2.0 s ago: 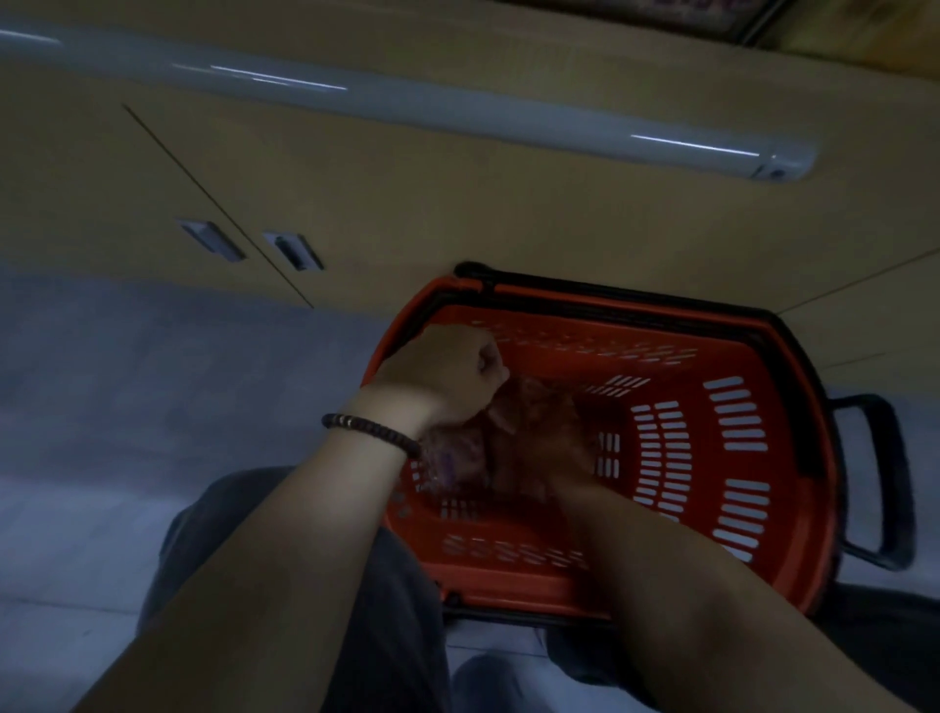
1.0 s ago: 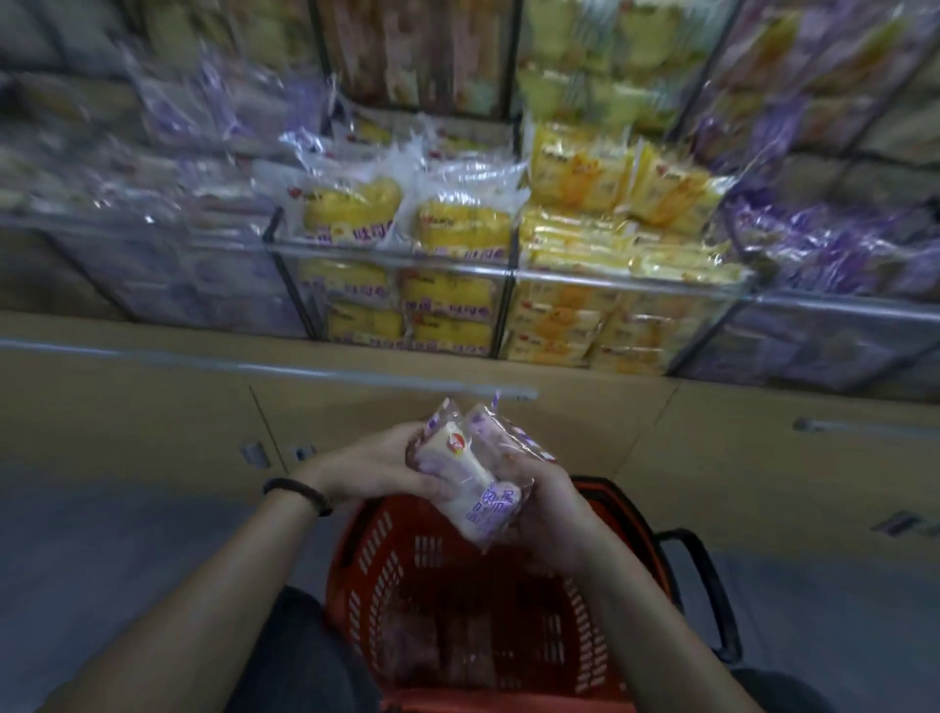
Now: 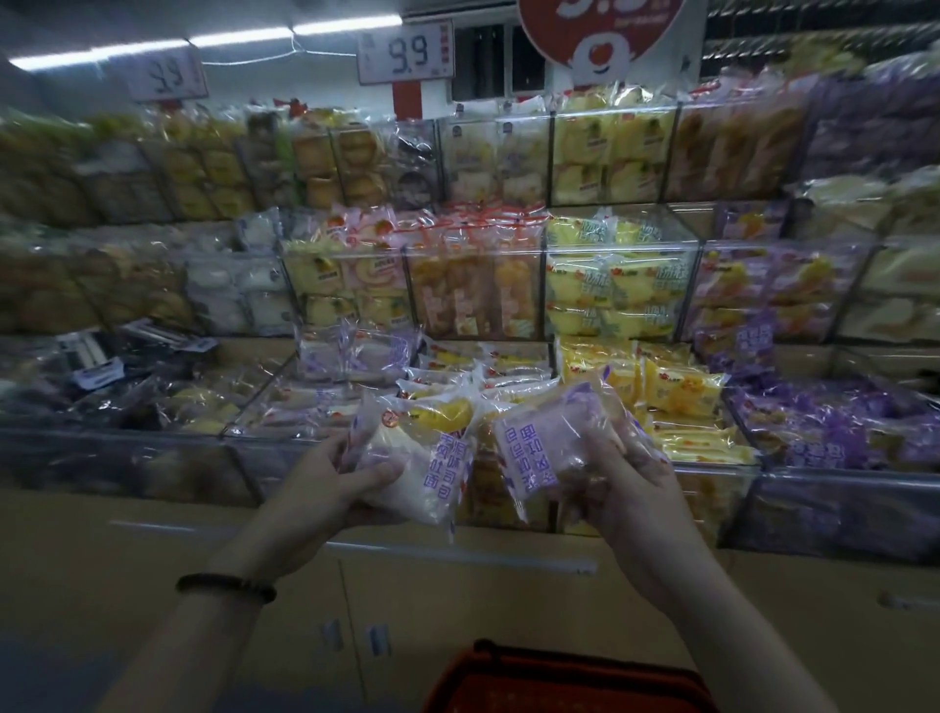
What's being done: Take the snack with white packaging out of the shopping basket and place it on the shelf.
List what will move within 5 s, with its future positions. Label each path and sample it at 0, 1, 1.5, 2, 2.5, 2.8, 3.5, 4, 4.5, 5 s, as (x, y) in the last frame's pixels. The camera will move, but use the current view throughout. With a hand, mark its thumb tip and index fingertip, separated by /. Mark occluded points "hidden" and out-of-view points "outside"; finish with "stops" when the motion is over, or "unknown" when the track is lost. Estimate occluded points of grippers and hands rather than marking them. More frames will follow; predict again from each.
white toast snack pack with purple print: (416, 463) (351, 401) (288, 367) (295, 350) (300, 357) (303, 356) hidden hidden hidden hidden
white toast snack pack with purple print: (562, 441) (430, 436) (374, 406) (354, 368) (343, 364) (353, 363) hidden hidden hidden hidden
left hand: (404, 471)/(397, 442) (353, 414)/(354, 390) (301, 370)/(275, 348) (332, 370)/(285, 331) (334, 375)/(295, 345) (329, 377)/(299, 348) outside/(469, 708) outside outside outside
right hand: (583, 430)/(560, 431) (393, 373)/(418, 357) (352, 361)/(361, 373) (344, 334)/(333, 322) (338, 371)/(335, 336) (362, 368)/(351, 322) (484, 658)/(486, 664) outside outside outside

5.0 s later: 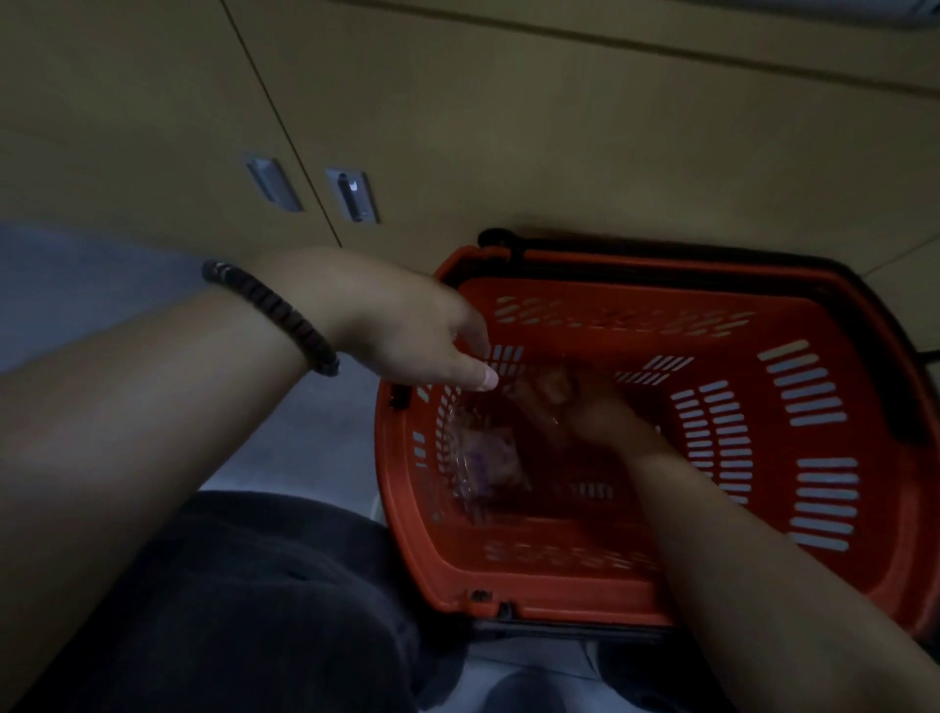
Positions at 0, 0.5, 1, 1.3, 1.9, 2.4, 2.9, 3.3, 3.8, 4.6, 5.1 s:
white toast snack pack with purple print: (489, 460) (468, 484) (469, 488) (498, 424) (697, 240) (646, 313) (570, 316) (586, 339) hidden hidden hidden
white toast snack pack with purple print: (540, 407) (500, 471) (499, 483) (561, 425) (887, 258) outside (673, 223) (776, 347) hidden hidden hidden
left hand: (509, 370)/(494, 343) (518, 371)/(496, 349) (520, 369)/(493, 343) (501, 381)/(478, 338) (641, 252)/(627, 245) (638, 150)/(641, 221) (629, 254)/(600, 186) (638, 365)/(711, 128) unknown
right hand: (539, 399)/(547, 386) (475, 476)/(475, 457) (512, 464)/(502, 478) (571, 436)/(543, 417) (801, 247)/(781, 242) (882, 219)/(907, 124) (837, 248)/(858, 98) (772, 385)/outside unknown

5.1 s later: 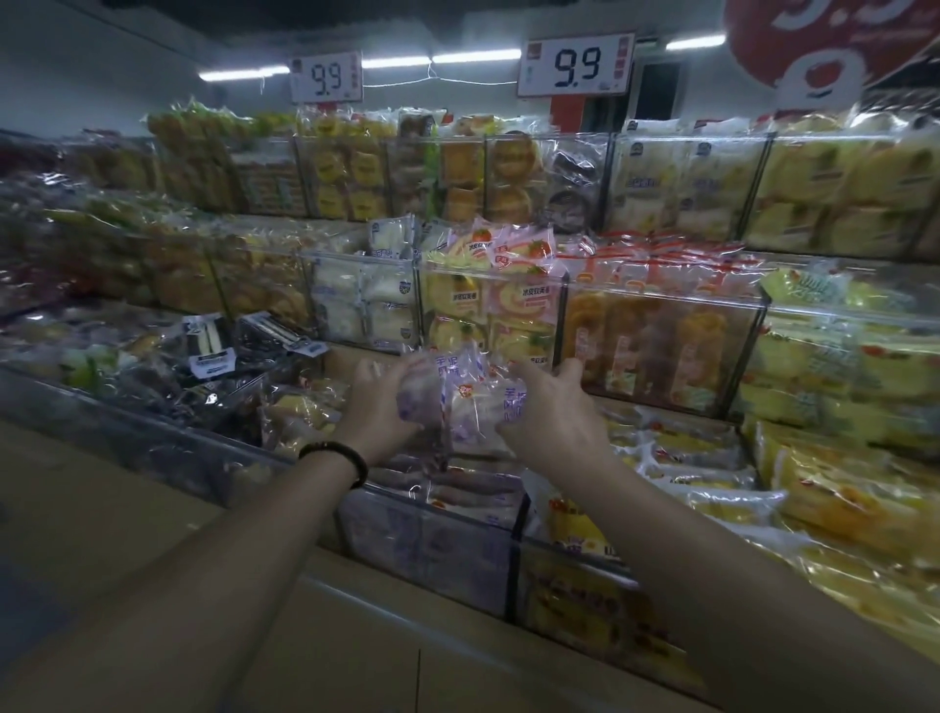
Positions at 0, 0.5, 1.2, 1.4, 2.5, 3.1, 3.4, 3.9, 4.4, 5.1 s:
white toast snack pack with purple print: (423, 394) (424, 410) hidden hidden hidden (412, 422) (412, 422) hidden hidden (428, 382)
white toast snack pack with purple print: outside outside outside outside outside outside outside (406, 419) (405, 420) (410, 430)
left hand: (412, 426)/(426, 358) (395, 429)/(408, 376) outside outside outside outside outside/(465, 678) (371, 435)/(367, 406) (374, 452)/(367, 429) (465, 354)/(474, 354)
right hand: (503, 422)/(514, 367) (534, 539)/(531, 538) outside outside outside outside outside (460, 420)/(458, 429) (444, 425)/(461, 406) (517, 374)/(524, 372)

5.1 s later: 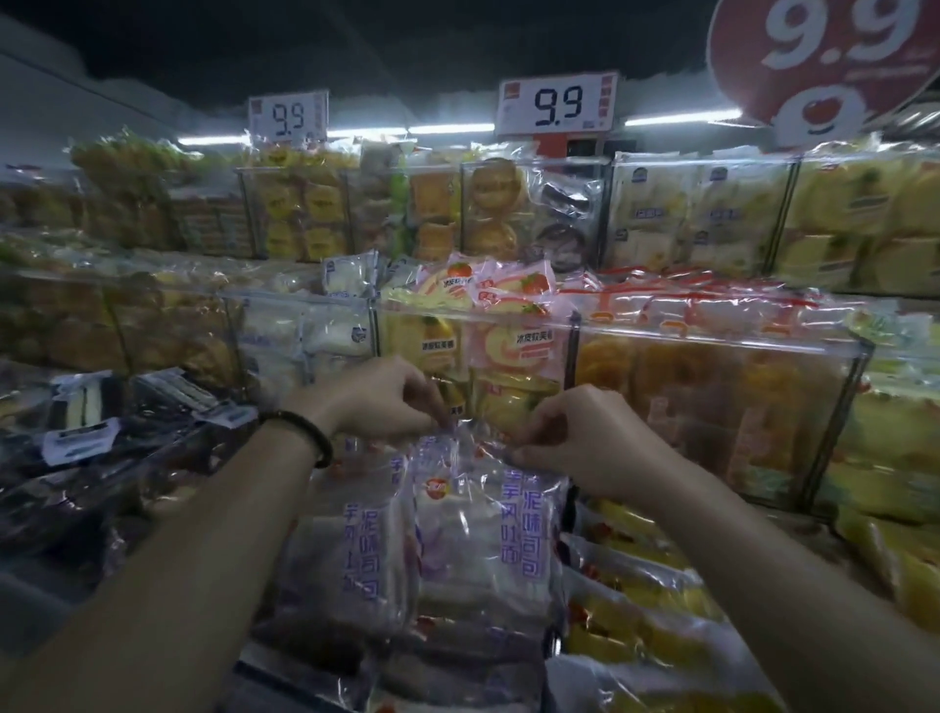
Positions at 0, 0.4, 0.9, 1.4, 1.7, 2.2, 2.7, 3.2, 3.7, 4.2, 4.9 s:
white toast snack pack with purple print: (492, 453) (494, 451) (514, 440) (504, 450) (497, 453) (505, 463) (515, 475) (490, 482) (484, 481) (485, 492) hidden
white toast snack pack with purple print: (385, 468) (394, 478) (410, 464) (404, 468) (406, 471) (390, 495) (399, 489) (403, 494) (406, 487) (380, 504) (398, 498)
white toast snack pack with purple print: (485, 537) (485, 537) (485, 537) (485, 537) (485, 537) (471, 583) (469, 591) (469, 591) (469, 591) (469, 591) (493, 510)
left hand: (438, 424)/(451, 424) (431, 448)/(445, 432) (396, 425)/(439, 421) (406, 456)/(452, 438) (423, 445)/(446, 422) (420, 451)/(435, 437) (416, 440)/(448, 431) (406, 477)/(455, 444) (402, 471)/(449, 448) (371, 484)/(398, 458) (373, 464)/(423, 451)
right hand: (514, 455)/(523, 452) (523, 479)/(486, 447) (530, 441)/(517, 406) (510, 451)/(506, 439) (507, 478)/(496, 456) (483, 506)/(476, 483) (521, 454)/(490, 410) (498, 509)/(471, 458) (501, 504)/(477, 459) (492, 483)/(499, 471) (539, 518)/(510, 470)

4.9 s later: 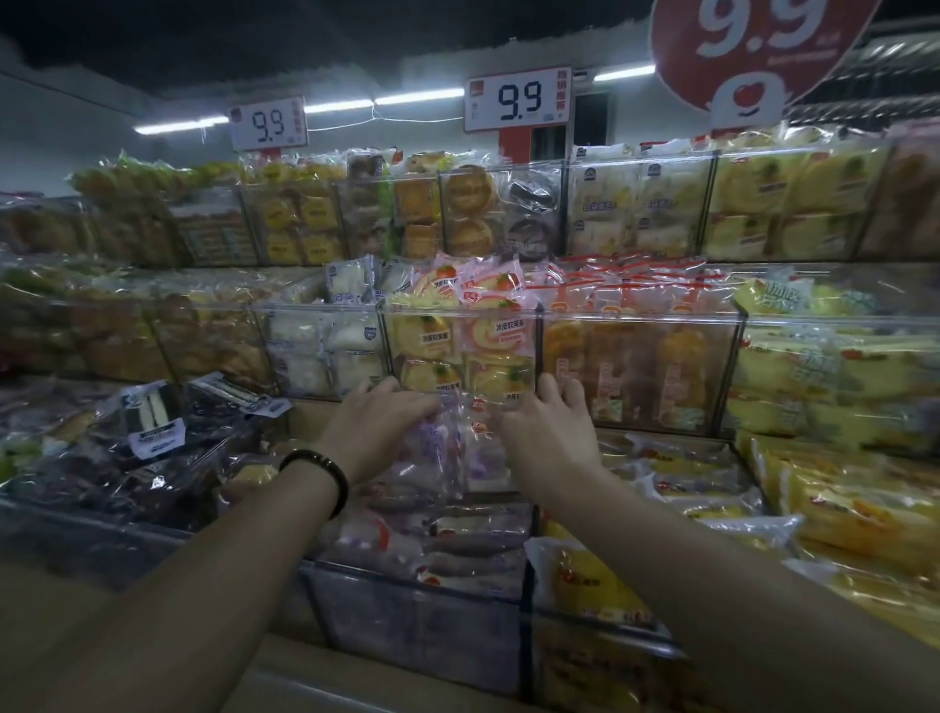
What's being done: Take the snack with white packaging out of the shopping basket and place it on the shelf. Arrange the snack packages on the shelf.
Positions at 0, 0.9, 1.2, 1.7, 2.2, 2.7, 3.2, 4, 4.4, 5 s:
white toast snack pack with purple print: (489, 456) (466, 463) (477, 450) (472, 453) (501, 443) stops
white toast snack pack with purple print: (367, 544) (367, 544) (367, 544) (367, 544) (367, 544) (367, 544) (367, 544) outside outside (362, 542)
left hand: (398, 432)/(434, 419) (405, 468)/(432, 423) (402, 470)/(423, 430) (410, 478)/(431, 418) (398, 502)/(401, 474) outside outside outside outside (337, 558)/(314, 493)
right hand: (520, 456)/(498, 426) (470, 468)/(491, 426) (489, 464)/(492, 422) (487, 479)/(493, 429) (440, 518)/(441, 470) outside outside outside outside (406, 559)/(445, 563)

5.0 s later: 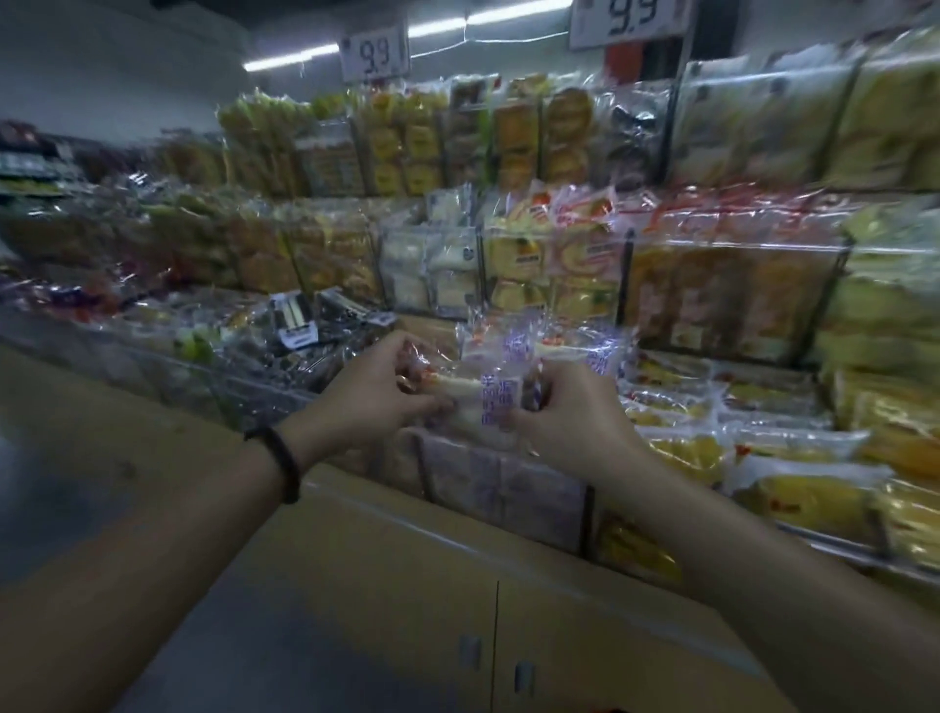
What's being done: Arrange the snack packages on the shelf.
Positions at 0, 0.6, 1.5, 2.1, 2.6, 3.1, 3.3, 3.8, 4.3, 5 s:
white toast snack pack with purple print: (470, 400) (498, 355) (515, 366) (507, 366) stops
yellow cake pack with white edges: hidden hidden hidden (772, 389) (753, 398) (748, 392) (746, 393) (744, 400) (743, 397) (771, 386)
left hand: (453, 407)/(435, 361) (486, 356)/(477, 339) (539, 409)/(525, 341) (691, 353)/(715, 335) (697, 389)/(728, 371) (665, 382)/(693, 375) (667, 388)/(700, 377) (676, 396)/(705, 381) (671, 393)/(696, 386) (699, 385)/(717, 369)
right hand: (504, 413)/(534, 418) (542, 373)/(545, 349) (535, 379)/(553, 390) (785, 382)/(781, 377) (754, 410)/(720, 382) (759, 382)/(717, 348) (759, 380)/(716, 350) (733, 411)/(713, 375) (749, 387)/(726, 364) (765, 384)/(748, 351)

